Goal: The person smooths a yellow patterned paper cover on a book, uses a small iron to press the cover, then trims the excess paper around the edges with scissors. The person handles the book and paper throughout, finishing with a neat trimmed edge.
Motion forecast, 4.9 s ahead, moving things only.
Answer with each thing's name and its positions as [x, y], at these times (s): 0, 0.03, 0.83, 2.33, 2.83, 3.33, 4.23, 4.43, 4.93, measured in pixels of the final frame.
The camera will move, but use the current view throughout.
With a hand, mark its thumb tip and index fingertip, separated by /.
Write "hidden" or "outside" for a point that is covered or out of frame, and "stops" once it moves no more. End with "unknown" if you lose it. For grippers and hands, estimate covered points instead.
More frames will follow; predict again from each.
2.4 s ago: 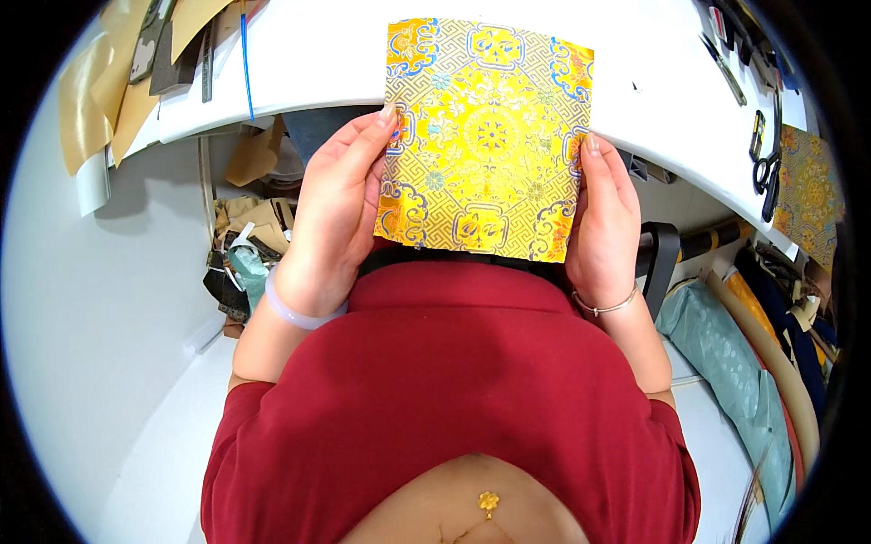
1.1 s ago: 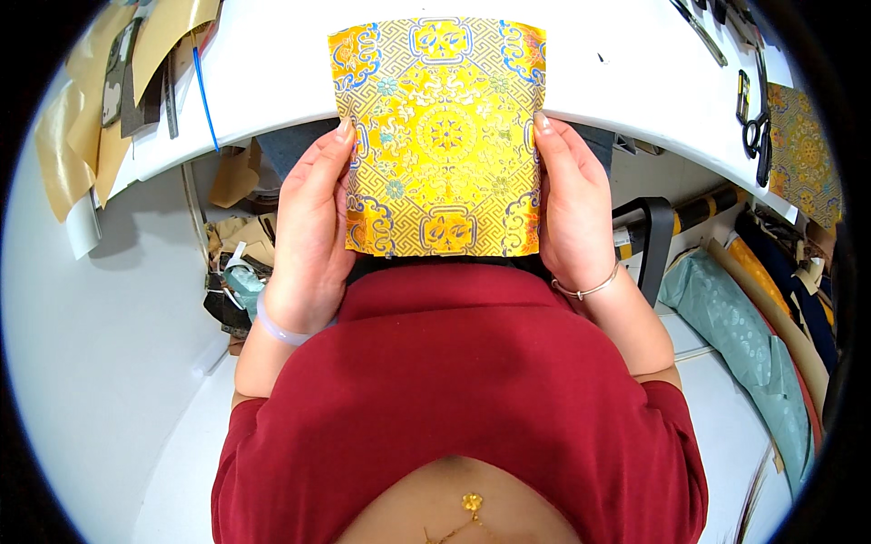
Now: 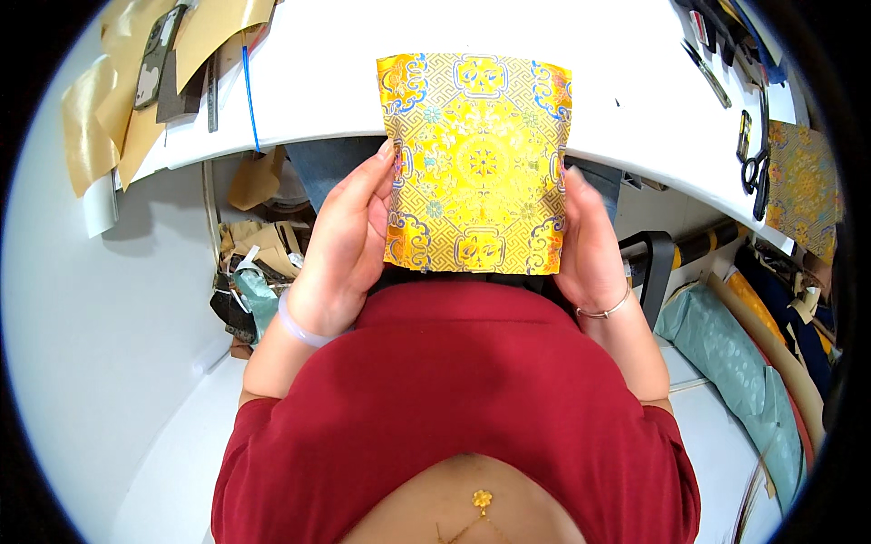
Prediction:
yellow patterned brocade sheet: [478, 162] [477, 162] [483, 135] [482, 96] [484, 89] [483, 80] [484, 77] [483, 71] [479, 42]
brown cardboard cover board: hidden hidden hidden hidden [493, 185] [483, 162] [477, 164] [478, 151] [480, 129]
left hand: [382, 150]/[419, 141] [379, 151]/[417, 142] [297, 187]/[294, 140] [413, 190]/[433, 161] [418, 177]/[433, 153] [417, 174]/[434, 114] [392, 134]/[432, 111] [395, 115]/[430, 94] [393, 79]/[418, 59]
right hand: [561, 171]/[516, 157] [552, 179]/[514, 161] [537, 196]/[524, 140] [555, 207]/[556, 171] [563, 186]/[563, 167] [571, 155]/[565, 133] [571, 151]/[562, 129] [574, 130]/[565, 105] [594, 90]/[575, 63]

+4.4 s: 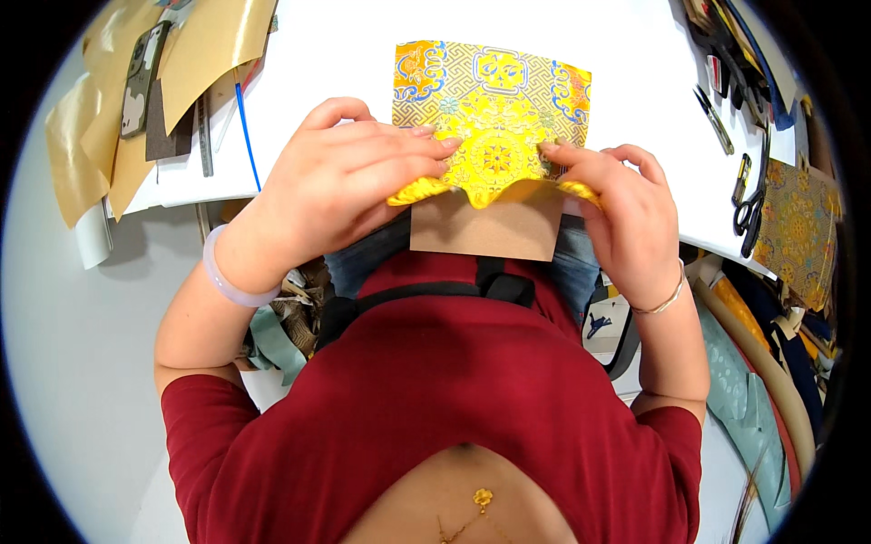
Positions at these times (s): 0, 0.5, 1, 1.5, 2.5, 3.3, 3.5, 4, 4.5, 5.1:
yellow patterned brocade sheet: [493, 132] [493, 105] [490, 160] [485, 158] [490, 162] [484, 177] [481, 187] [475, 187] [469, 183] [463, 197]
brown cardboard cover board: [485, 227] [488, 204] hidden hidden hidden hidden hidden hidden hidden hidden
left hand: [401, 175]/[438, 158] [401, 146]/[427, 119] [371, 238]/[447, 150] [348, 242]/[371, 247] [368, 247]/[386, 260] [352, 210]/[406, 221] [349, 233]/[404, 242] [376, 269]/[397, 289] [364, 266]/[386, 257] [364, 194]/[387, 192]
right hand: [577, 193]/[572, 173] [603, 160]/[587, 129] [572, 304]/[573, 172] [583, 246]/[559, 258] [572, 258]/[562, 267] [539, 234]/[526, 204] [534, 241]/[519, 206] [540, 247]/[517, 209] [534, 242]/[515, 204] [558, 223]/[530, 208]

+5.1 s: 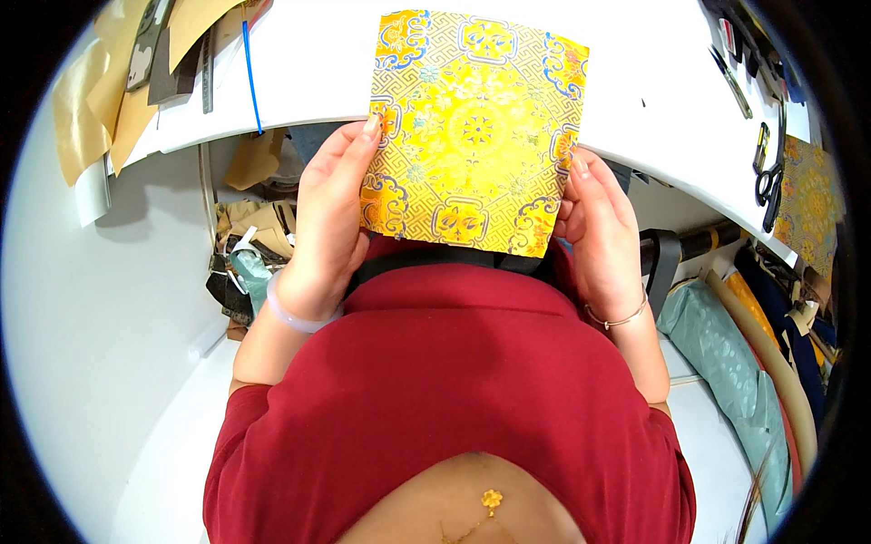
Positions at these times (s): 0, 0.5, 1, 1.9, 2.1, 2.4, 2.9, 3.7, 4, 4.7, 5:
yellow patterned brocade sheet: [475, 132] [480, 135] [472, 138] [470, 137] [471, 137] [473, 136] [480, 132] [483, 136] [501, 133] [525, 135] [525, 132]
left hand: [368, 125]/[393, 126] [377, 132]/[397, 137] [362, 138]/[391, 125] [362, 140]/[392, 123] [362, 140]/[393, 124] [366, 141]/[395, 134] [383, 140]/[404, 142] [347, 157]/[376, 154] [325, 133]/[382, 129] [376, 79]/[399, 88] [388, 78]/[414, 88]
right hand: [578, 164]/[547, 152] [588, 157]/[558, 151] [575, 157]/[554, 161] [569, 155]/[543, 158] [577, 159]/[545, 157] [589, 160]/[550, 158] [595, 163]/[554, 154] [530, 180]/[523, 146] [544, 185]/[547, 145] [576, 198]/[578, 145] [572, 194]/[572, 143]

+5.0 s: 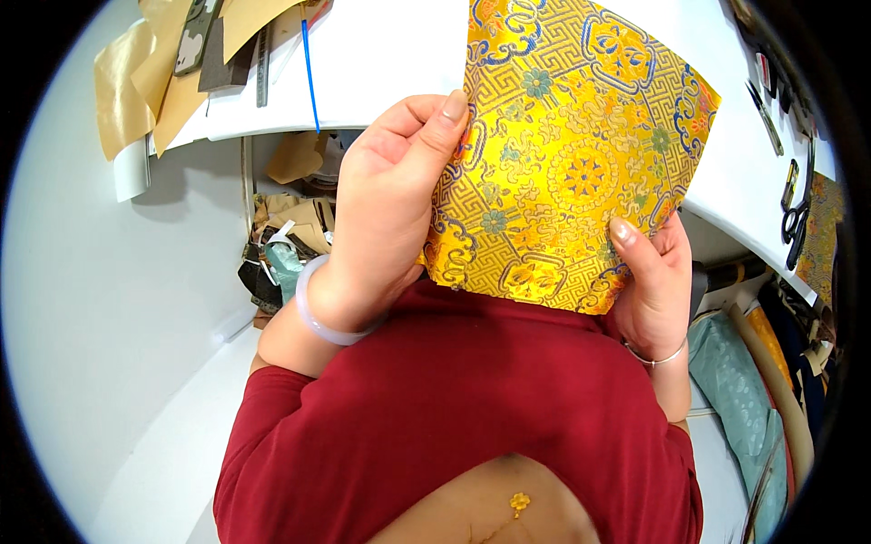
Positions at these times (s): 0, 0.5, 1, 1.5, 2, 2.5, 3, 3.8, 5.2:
yellow patterned brocade sheet: [574, 160] [568, 162] [567, 164] [574, 151] [589, 138] [578, 124] [533, 110] [533, 101] [536, 85]
left hand: [452, 97]/[475, 109] [446, 103]/[465, 109] [450, 105]/[479, 111] [396, 83]/[436, 87] outside [343, 29]/outside [453, 165]/[461, 142] [432, 174]/[393, 119] [460, 150]/[473, 130]
right hand: [612, 223]/[615, 173] [606, 218]/[604, 171] [606, 218]/[602, 176] [604, 211]/[606, 173] [619, 213]/[623, 164] [620, 169]/[608, 134] [605, 148]/[577, 125] [596, 195]/[593, 152] [619, 178]/[620, 163]

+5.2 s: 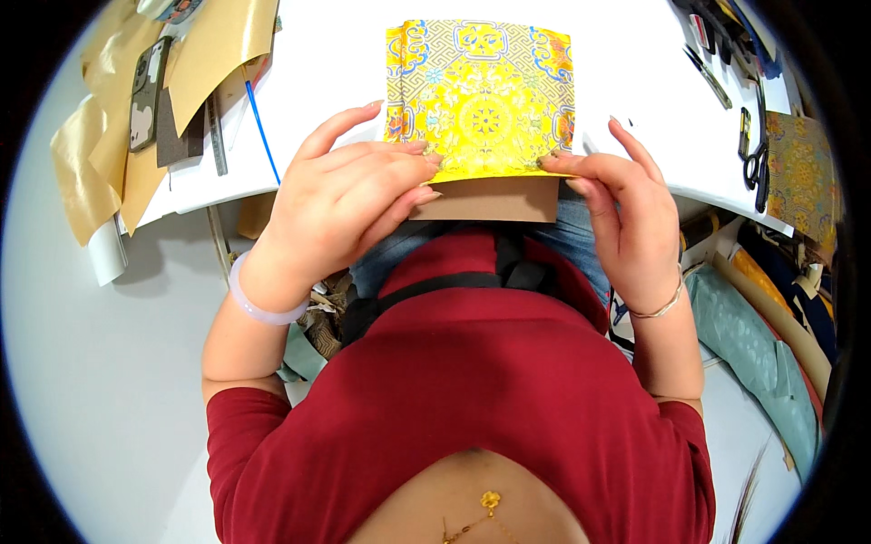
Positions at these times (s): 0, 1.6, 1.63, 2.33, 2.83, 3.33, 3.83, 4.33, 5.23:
yellow patterned brocade sheet: [482, 109] [486, 121] [486, 121] [485, 98] [488, 126] [487, 128] [485, 128] [487, 126] [477, 126]
brown cardboard cover board: [487, 201] [458, 214] [459, 213] [487, 190] hidden hidden hidden hidden hidden
left hand: [421, 187]/[429, 167] [393, 187]/[432, 165] [393, 187]/[433, 164] [389, 158]/[428, 136] [374, 199]/[422, 182] [381, 217]/[425, 197] [373, 224]/[419, 201] [377, 227]/[422, 205] [516, 378]/[564, 287]
right hand: [576, 179]/[574, 166] [569, 262]/[570, 159] [564, 263]/[566, 157] [591, 167]/[576, 147] [597, 203]/[579, 186] [596, 213]/[583, 203] [592, 217]/[583, 209] [592, 219]/[584, 212] [603, 181]/[542, 179]

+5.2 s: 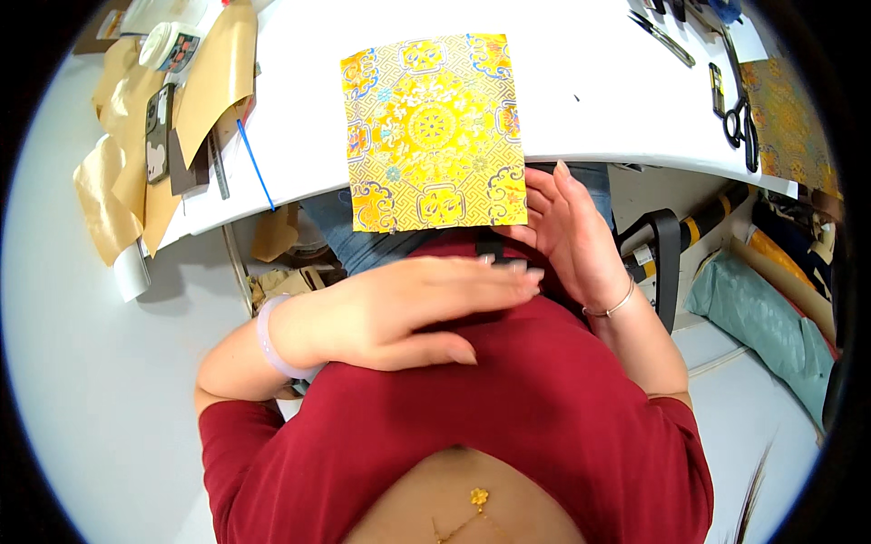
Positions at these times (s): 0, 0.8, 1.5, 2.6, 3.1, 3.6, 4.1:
yellow patterned brocade sheet: [434, 132] [421, 144] [414, 183] [422, 129] [418, 121] [461, 111] [455, 111]
left hand: [469, 352]/[519, 265] [419, 255]/[413, 208] [317, 198]/[334, 174] [293, 150]/[313, 135] [326, 88]/[337, 69] [445, 219]/[436, 145] [407, 207]/[421, 188]
right hand: [561, 161]/[506, 172] [466, 206]/[454, 177] [552, 120]/[508, 114] [560, 99]/[530, 97] [575, 110]/[521, 105] [532, 184]/[524, 163] [549, 196]/[544, 182]

